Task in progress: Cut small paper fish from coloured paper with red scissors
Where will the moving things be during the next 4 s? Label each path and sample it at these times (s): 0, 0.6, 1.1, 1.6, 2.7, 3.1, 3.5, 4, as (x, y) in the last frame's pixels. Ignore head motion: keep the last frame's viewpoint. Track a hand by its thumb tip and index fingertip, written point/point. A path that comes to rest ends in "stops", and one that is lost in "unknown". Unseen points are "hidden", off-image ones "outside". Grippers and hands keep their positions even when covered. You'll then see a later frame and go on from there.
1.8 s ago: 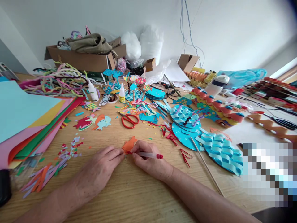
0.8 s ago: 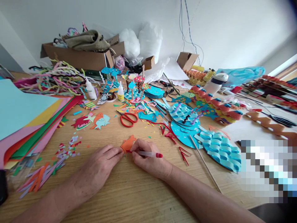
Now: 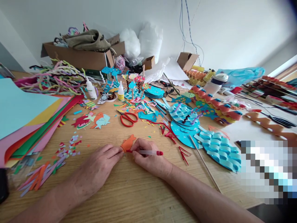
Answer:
red pen with translucent barrel: (146, 152) (146, 153) (147, 153) (148, 149) (146, 150) (151, 144) (149, 147) (143, 147)
right hand: (135, 153)/(134, 154) (135, 153)/(134, 154) (136, 154)/(134, 155) (137, 150)/(135, 150) (136, 152)/(134, 152) (138, 140)/(135, 140) (136, 142)/(130, 142) (133, 147)/(130, 148)

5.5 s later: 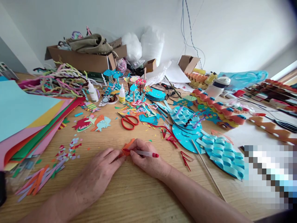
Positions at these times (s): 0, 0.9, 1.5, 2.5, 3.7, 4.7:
right hand: (132, 153)/(129, 153) (133, 151)/(130, 151) (133, 152)/(131, 152) (135, 149)/(133, 149) stops

